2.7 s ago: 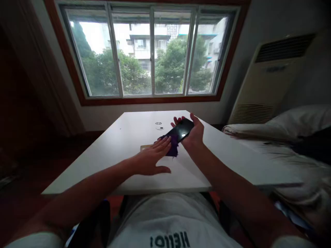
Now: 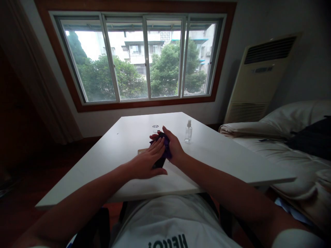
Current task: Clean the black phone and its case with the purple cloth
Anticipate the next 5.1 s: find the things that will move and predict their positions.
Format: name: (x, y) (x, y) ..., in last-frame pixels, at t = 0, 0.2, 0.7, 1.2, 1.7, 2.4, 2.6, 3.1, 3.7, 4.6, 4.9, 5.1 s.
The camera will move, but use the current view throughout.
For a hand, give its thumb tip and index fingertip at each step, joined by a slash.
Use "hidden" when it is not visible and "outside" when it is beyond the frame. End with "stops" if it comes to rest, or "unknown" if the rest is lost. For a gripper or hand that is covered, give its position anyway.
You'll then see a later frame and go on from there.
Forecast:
smartphone with black screen and white back: (161, 150) (160, 153) (176, 133) (162, 150) (159, 155) (174, 136) (175, 134) (165, 148) (160, 156) (164, 151) (173, 138) (172, 139)
purple cloth: (164, 145) (163, 145) (167, 149) (165, 145) (163, 142) (168, 150) (169, 149) (168, 148) (163, 144) (167, 146) (171, 151) (170, 152)
right hand: (164, 127)/(160, 133) (164, 127)/(159, 134) (195, 111)/(185, 117) (170, 123)/(162, 132) (165, 125)/(157, 135) (191, 114)/(180, 121) (194, 113)/(183, 119) (175, 121)/(167, 129) (165, 127)/(157, 137) (176, 121)/(166, 130) (189, 115)/(179, 122) (186, 116)/(178, 121)

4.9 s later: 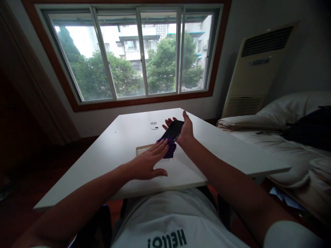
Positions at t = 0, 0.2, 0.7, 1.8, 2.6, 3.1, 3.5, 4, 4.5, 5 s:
smartphone with black screen and white back: (171, 134) (170, 135) (170, 135) (168, 137) (170, 134) (165, 138) (161, 142) (158, 147) (149, 140) (143, 139)
purple cloth: (168, 147) (167, 149) (168, 146) (166, 146) (163, 147) (159, 154) (157, 161) (153, 163) (151, 152) (146, 149)
left hand: (167, 177)/(172, 146) (168, 177)/(171, 146) (168, 173)/(170, 144) (167, 172)/(169, 144) (163, 160)/(164, 137) (155, 142)/(157, 139) (161, 146)/(159, 146) (156, 142)/(161, 146) (145, 134)/(153, 136) (138, 132)/(150, 134)
right hand: (185, 111)/(176, 118) (183, 111)/(175, 117) (181, 112)/(174, 117) (177, 114)/(172, 119) (181, 114)/(175, 118) (173, 115)/(168, 120) (166, 119)/(160, 125) (162, 123)/(157, 130) (170, 117)/(171, 116) (143, 151)/(137, 145)

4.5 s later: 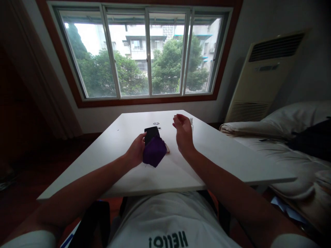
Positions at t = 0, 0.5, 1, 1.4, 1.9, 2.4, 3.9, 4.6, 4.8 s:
smartphone with black screen and white back: (153, 140) (147, 138) (148, 140) (150, 140) (150, 142) (150, 144) (149, 142) (153, 149) (152, 149)
purple cloth: (154, 152) (149, 149) (151, 148) (155, 143) (162, 137) (150, 134) (145, 143) (150, 138) (147, 140)
left hand: (149, 134)/(157, 136) (142, 131)/(153, 134) (143, 132)/(152, 134) (143, 132)/(153, 133) (143, 132)/(155, 136) (141, 134)/(153, 139) (138, 132)/(151, 136) (146, 134)/(156, 141) (145, 133)/(157, 137)
right hand: (176, 119)/(176, 117) (147, 150)/(140, 144) (148, 147)/(151, 133) (155, 138)/(160, 132) (159, 130)/(161, 134) (151, 138)/(149, 136) (151, 149)/(145, 147) (152, 145)/(149, 135) (149, 152)/(143, 139)

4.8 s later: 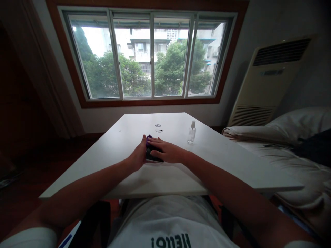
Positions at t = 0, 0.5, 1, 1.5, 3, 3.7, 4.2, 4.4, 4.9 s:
purple cloth: (149, 142) (151, 139) (160, 137) (167, 136) (164, 139) (164, 139) (163, 138) (158, 138) (153, 149)
left hand: (147, 135)/(159, 140) (144, 133)/(155, 137) (151, 137)/(157, 141) (155, 145)/(157, 144) stops
right hand: (151, 154)/(145, 141) (155, 145)/(153, 141) (161, 135)/(160, 135) (168, 130)/(168, 131) (163, 134)/(162, 134) (162, 134)/(161, 135) (161, 136)/(159, 135) (158, 140)/(157, 138) (156, 156)/(152, 154)

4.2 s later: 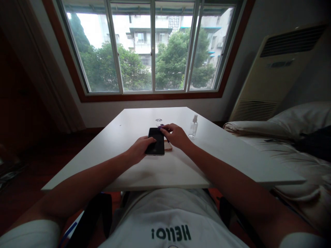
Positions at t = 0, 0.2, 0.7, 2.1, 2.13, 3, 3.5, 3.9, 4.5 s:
purple cloth: (163, 132) (159, 132) (153, 142) (151, 136) (151, 136) (157, 130) (163, 133) (165, 133) (158, 138)
right hand: (162, 130)/(160, 129) (159, 134)/(158, 132) (156, 149)/(153, 147) (154, 147)/(147, 137) (154, 145)/(147, 136) (161, 129)/(157, 132) (162, 130)/(162, 129) (163, 128)/(163, 129) (156, 135)/(157, 139)

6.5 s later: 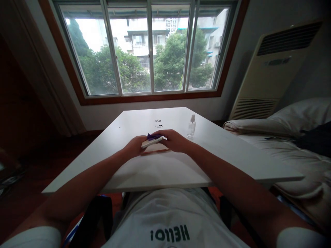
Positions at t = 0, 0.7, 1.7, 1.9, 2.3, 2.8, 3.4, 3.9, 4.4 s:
smartphone with black screen and white back: (153, 142) (151, 148) (145, 142) (147, 144) (151, 151) (145, 150) (148, 153) (148, 148) (148, 150)
purple cloth: (154, 137) (151, 143) (148, 149) (149, 147) (151, 143) (148, 156) (151, 145) (149, 147) (150, 144)
left hand: (152, 142)/(153, 138) (146, 142)/(148, 137) (140, 137)/(140, 135) (143, 139)/(143, 138) (148, 144)/(149, 139) (147, 144)/(146, 141) (147, 144)/(148, 140) (143, 140)/(143, 138) (144, 140)/(145, 137)
right hand: (157, 141)/(150, 137) (155, 147)/(144, 141) (155, 148)/(142, 147) (155, 149)/(142, 145) (153, 148)/(145, 142) (155, 155)/(141, 156) (154, 148)/(146, 144) (153, 150)/(143, 146) (154, 146)/(144, 143)

